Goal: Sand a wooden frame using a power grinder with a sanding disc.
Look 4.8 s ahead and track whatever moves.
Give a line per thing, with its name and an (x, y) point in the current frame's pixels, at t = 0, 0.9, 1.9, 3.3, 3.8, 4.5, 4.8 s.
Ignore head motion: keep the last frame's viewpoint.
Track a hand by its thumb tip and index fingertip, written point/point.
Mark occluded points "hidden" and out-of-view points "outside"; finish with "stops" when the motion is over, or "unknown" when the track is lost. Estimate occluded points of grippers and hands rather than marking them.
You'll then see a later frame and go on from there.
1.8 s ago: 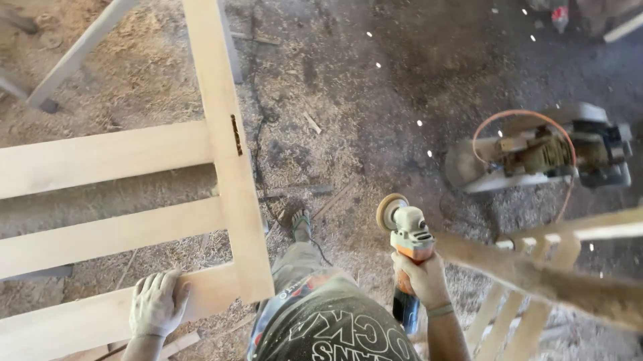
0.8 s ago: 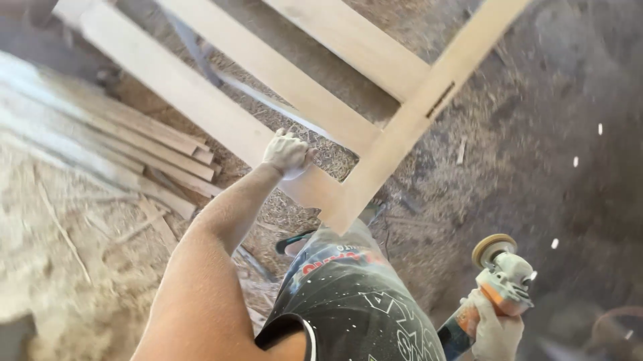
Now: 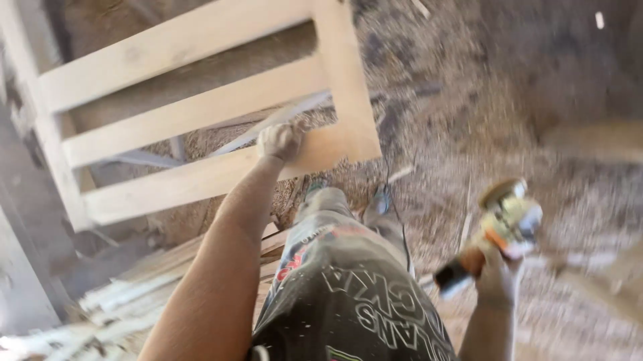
orange and grey angle grinder with sanding disc: (497, 239) (396, 209) (410, 178) (408, 177) (397, 184) (409, 186) (396, 198)
left hand: (299, 127)/(292, 136) (344, 100)/(325, 122) (348, 102)/(326, 120) (364, 103)/(337, 121) stops
right hand: (481, 240)/(486, 240) (392, 215)/(392, 199) (400, 181)/(403, 170) (389, 180)/(398, 171) (384, 184)/(395, 174) (394, 188)/(402, 177) (389, 198)/(391, 188)

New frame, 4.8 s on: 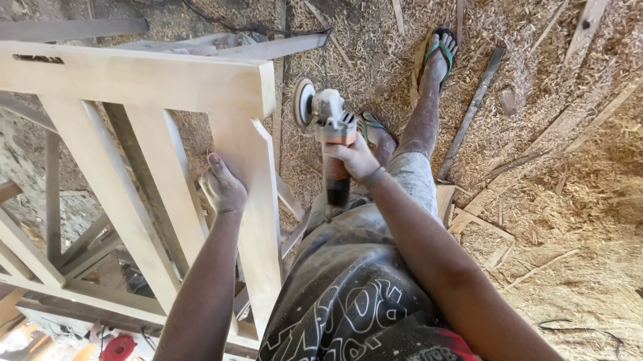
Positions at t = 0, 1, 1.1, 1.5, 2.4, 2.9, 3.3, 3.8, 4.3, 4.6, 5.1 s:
orange and grey angle grinder with sanding disc: (335, 135) (324, 146) (323, 147) (333, 137) (334, 145) (342, 149) (340, 140) (354, 155) (347, 155) (348, 155) (345, 145)
left hand: (208, 152)/(229, 171) (209, 149)/(231, 170) (208, 150)/(232, 170) (214, 150)/(231, 171) (216, 146)/(237, 166) (215, 152)/(233, 171) (222, 149)/(241, 169) (223, 151)/(240, 171) stops
right hand: (326, 149)/(323, 134) (326, 171)/(316, 149) (324, 173)/(315, 148) (332, 163)/(324, 141) (333, 168)/(323, 145) (345, 173)/(332, 150) (341, 172)/(328, 144) (355, 179)/(345, 159) (349, 178)/(338, 154) (349, 179)/(338, 158) (346, 175)/(336, 149)

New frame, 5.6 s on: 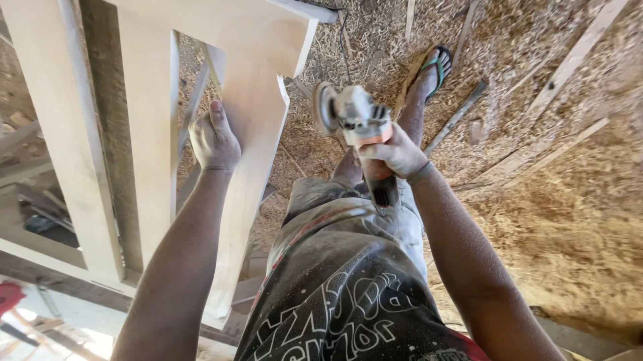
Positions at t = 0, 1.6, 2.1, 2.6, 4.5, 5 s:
orange and grey angle grinder with sanding disc: (367, 131) hidden hidden (440, 284) (430, 226) (459, 217)
left hand: (210, 99)/(226, 124) (245, 288)/(203, 288) (233, 308)/(204, 294) (225, 285)/(207, 260) (266, 178)/(257, 166) unknown

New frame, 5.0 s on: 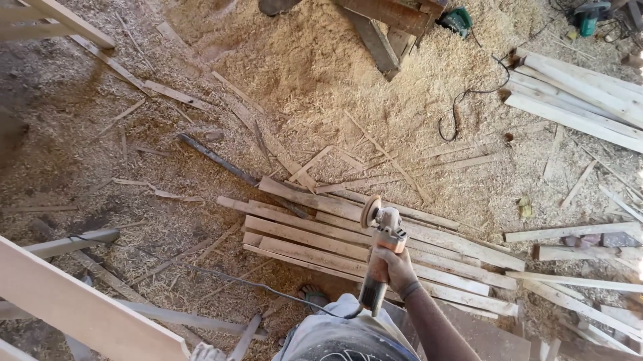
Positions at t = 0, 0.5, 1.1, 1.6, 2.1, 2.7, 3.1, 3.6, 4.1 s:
orange and grey angle grinder with sanding disc: (387, 244) (389, 211) (495, 61) (420, 90) (395, 97) (387, 83) (359, 99) (361, 98) (364, 100)
right hand: (378, 252)/(376, 245) (382, 216)/(381, 211) (487, 67)/(482, 79) (428, 106)/(427, 102) (391, 106)/(388, 104) (390, 93)/(380, 93) (365, 106)/(355, 107) (372, 110)/(359, 108) (374, 110)/(360, 108)

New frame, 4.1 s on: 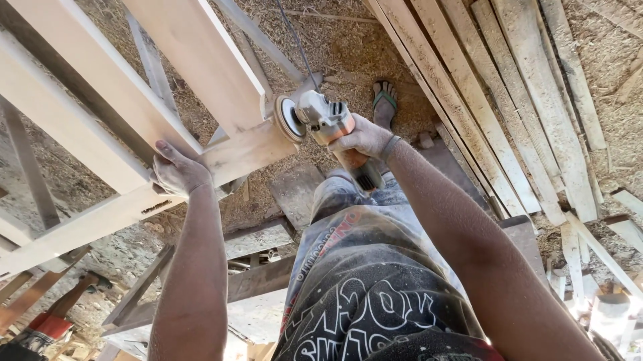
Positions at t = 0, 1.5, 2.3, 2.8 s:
orange and grey angle grinder with sanding disc: (333, 127) (357, 150) (357, 127) (362, 136)
left hand: (155, 143)/(173, 148) (160, 156)/(177, 158) (195, 161)/(205, 165) (192, 163)/(193, 165)
right hand: (332, 154)/(324, 132) (355, 171)/(348, 155) (349, 150)/(350, 121) (352, 154)/(354, 124)

